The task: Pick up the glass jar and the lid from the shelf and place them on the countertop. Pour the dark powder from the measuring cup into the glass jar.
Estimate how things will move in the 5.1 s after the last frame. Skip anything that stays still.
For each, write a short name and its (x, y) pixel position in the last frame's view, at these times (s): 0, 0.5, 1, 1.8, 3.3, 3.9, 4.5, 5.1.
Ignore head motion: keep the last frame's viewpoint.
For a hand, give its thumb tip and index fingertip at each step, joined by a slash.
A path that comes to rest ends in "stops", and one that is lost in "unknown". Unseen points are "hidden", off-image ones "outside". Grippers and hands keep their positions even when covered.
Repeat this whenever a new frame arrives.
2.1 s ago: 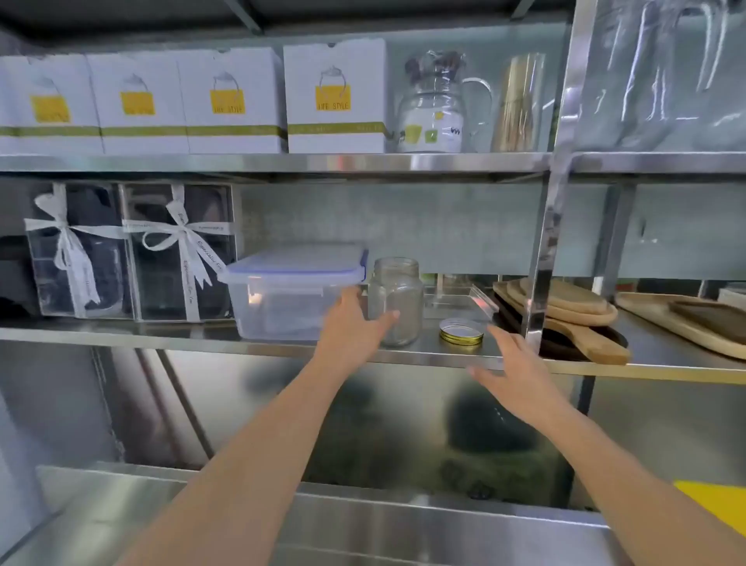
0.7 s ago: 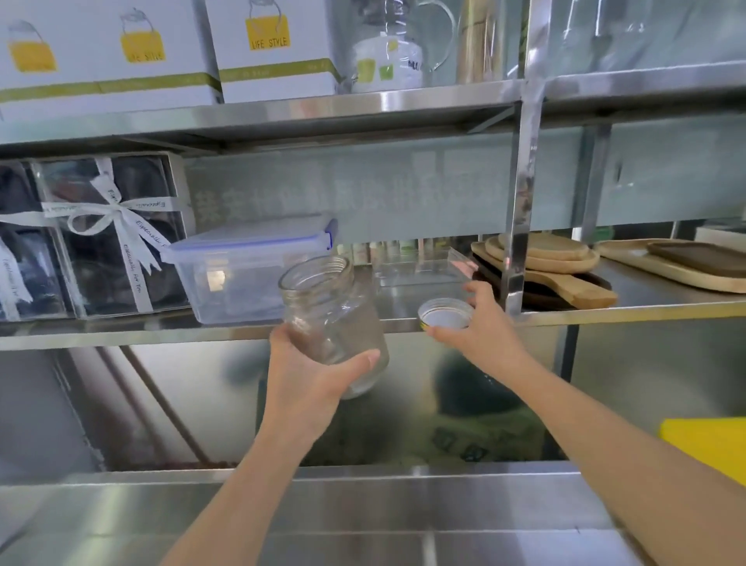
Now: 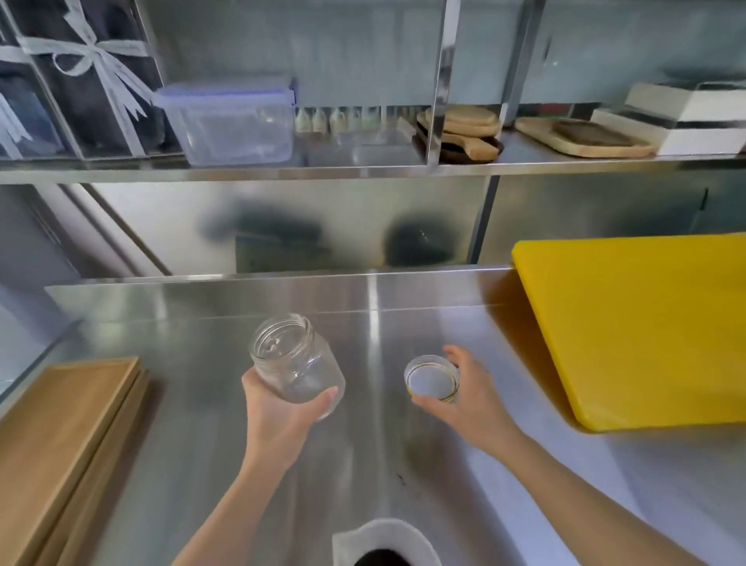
glass jar with handle: (298, 365) (282, 474) (296, 492) (294, 517) (318, 532) (338, 558) stops
gold metal jar lid: (431, 378) (449, 480) (445, 506) (447, 512) stops
translucent plastic measuring cup: (385, 549) (385, 549) (385, 549) (392, 561) (436, 455) (389, 437) (385, 449) (376, 442)
left hand: (338, 395)/(289, 364) (329, 501)/(267, 468) (342, 533)/(281, 487) (233, 497)/(234, 486) (284, 526)/outside (295, 556)/outside (301, 543)/outside (296, 553)/outside
right hand: (412, 398)/(441, 346) (428, 514)/(455, 454) (418, 543)/(446, 479) outside (492, 492)/(513, 529) (373, 458)/(361, 435) (353, 506)/(349, 458) (343, 510)/(338, 468)

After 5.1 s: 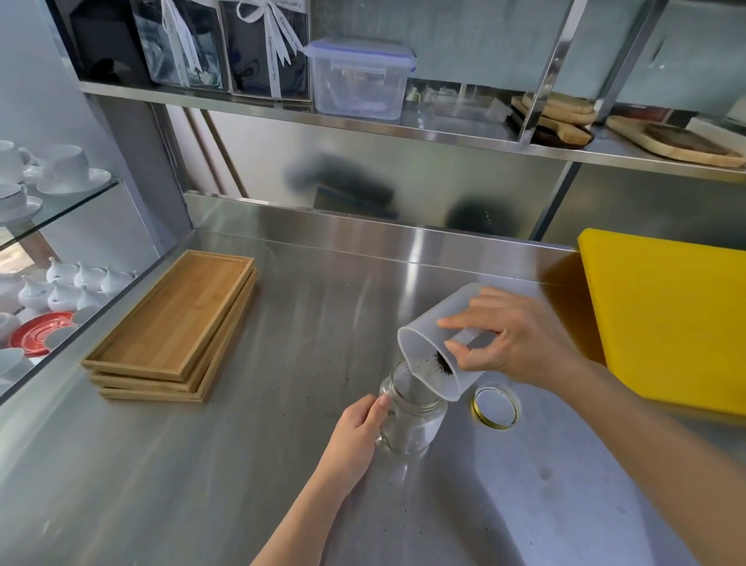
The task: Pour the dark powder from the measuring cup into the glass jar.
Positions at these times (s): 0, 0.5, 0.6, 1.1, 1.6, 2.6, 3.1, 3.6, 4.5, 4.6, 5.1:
translucent plastic measuring cup: (450, 342) (447, 343) (447, 339) (450, 339) (443, 340) (435, 339) (429, 337) stops
right hand: (452, 341)/(442, 327) (445, 343)/(436, 330) (445, 339)/(438, 326) (444, 342)/(440, 332) (432, 336)/(432, 327) (420, 336)/(422, 324) (416, 332)/(417, 320) (413, 339)/(418, 326) (419, 336)/(422, 327) stops

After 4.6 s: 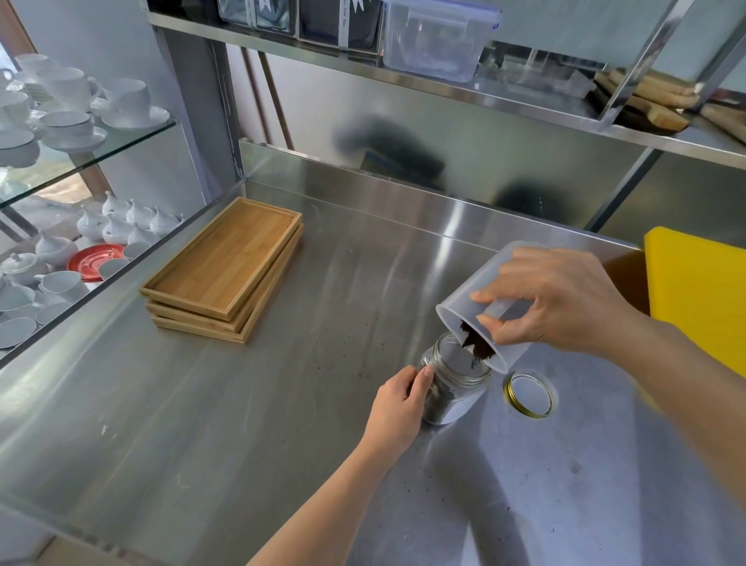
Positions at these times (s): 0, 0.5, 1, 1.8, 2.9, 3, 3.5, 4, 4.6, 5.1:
translucent plastic measuring cup: (491, 307) (494, 307) (496, 303) (495, 304) (491, 308) (492, 302) (492, 305) (513, 313) (575, 396) (570, 459)
right hand: (482, 310)/(483, 305) (484, 309)/(487, 302) (483, 313)/(488, 305) (478, 320)/(485, 313) (479, 334)/(484, 324) (481, 330)/(484, 323) (483, 337)/(483, 325) (507, 312)/(509, 296) (636, 401)/(636, 407) (615, 476)/(611, 481)

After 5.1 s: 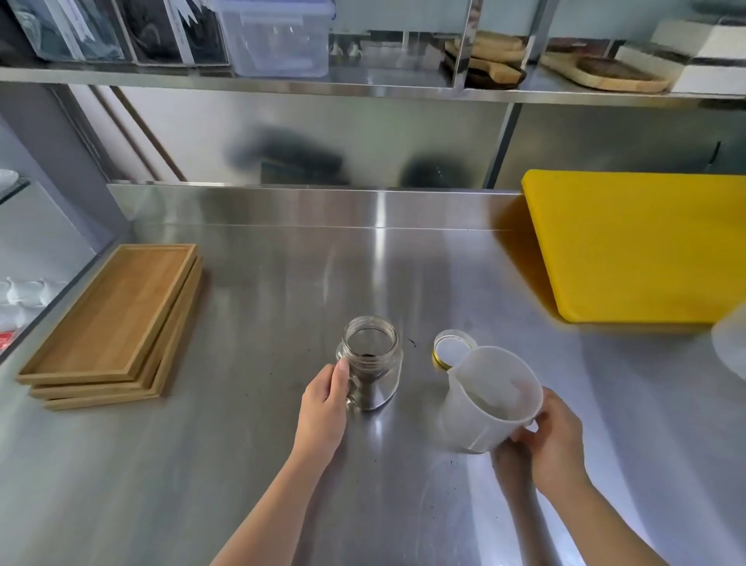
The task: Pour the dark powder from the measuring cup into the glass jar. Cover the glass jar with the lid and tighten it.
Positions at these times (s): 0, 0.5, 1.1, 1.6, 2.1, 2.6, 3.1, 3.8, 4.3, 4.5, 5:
glass jar with handle: (372, 363) (370, 364) (364, 363) (357, 364) (359, 369) (363, 356) (349, 367) (336, 376) (368, 388) (381, 382) (391, 388)
left hand: (344, 358)/(338, 392) (343, 360)/(339, 396) (348, 361)/(340, 397) (343, 371)/(344, 352) (319, 366)/(341, 359) (308, 316)/(339, 316) (302, 323)/(350, 335) (334, 347)/(368, 355) (329, 347)/(373, 356) (319, 347)/(350, 353) (355, 360)/(375, 347)
right hand: (528, 400)/(520, 407) (533, 309)/(540, 300) (351, 377)/(384, 303) (350, 415)/(368, 347) (339, 411)/(368, 346) (329, 416)/(340, 343) (339, 428)/(341, 350) (387, 323)/(364, 311) (386, 342)/(345, 365) (374, 346)/(344, 369) (375, 363)/(347, 368)

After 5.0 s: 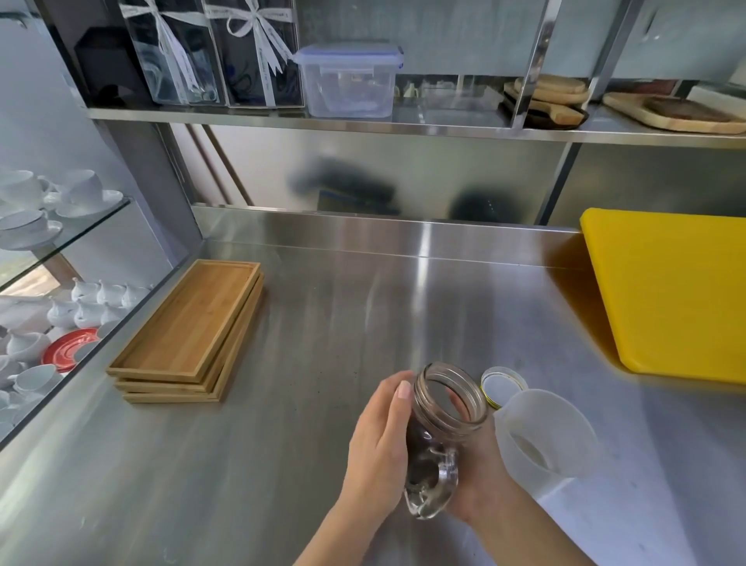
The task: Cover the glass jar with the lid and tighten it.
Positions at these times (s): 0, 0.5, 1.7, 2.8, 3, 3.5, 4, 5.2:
glass jar with handle: (443, 420) (419, 443) (402, 449) (404, 446) (403, 446) (402, 449) stops
gold metal jar lid: (502, 386) (502, 386) (502, 386) (446, 331) (420, 368) (405, 415) (409, 417) (401, 422)
left hand: (410, 388)/(427, 377) (428, 499)/(411, 404) (423, 494)/(398, 414) (421, 489)/(399, 412) (419, 483)/(400, 409) stops
right hand: (429, 393)/(399, 395) (435, 391)/(407, 410) (459, 353)/(466, 341) (428, 353)/(447, 323) (408, 397)/(426, 362) (404, 445)/(374, 384) (427, 431)/(371, 393) (385, 457)/(396, 398)

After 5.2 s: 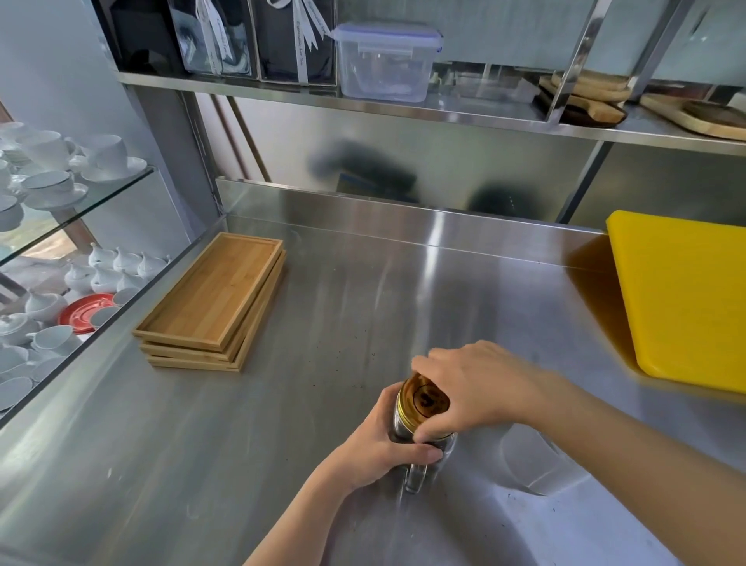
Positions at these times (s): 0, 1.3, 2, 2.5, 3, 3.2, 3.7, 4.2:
left hand: (439, 458)/(421, 391) (439, 458)/(420, 393) (435, 457)/(417, 403) (440, 461)/(418, 395) (447, 454)/(406, 391) (447, 452)/(406, 391) (461, 441)/(411, 394) (459, 437)/(394, 402)
right hand: (411, 433)/(422, 379) (428, 438)/(385, 384) (400, 430)/(401, 391) (393, 417)/(407, 384) (393, 410)/(413, 383) (392, 409)/(413, 381) (459, 436)/(450, 442) (445, 442)/(436, 454)

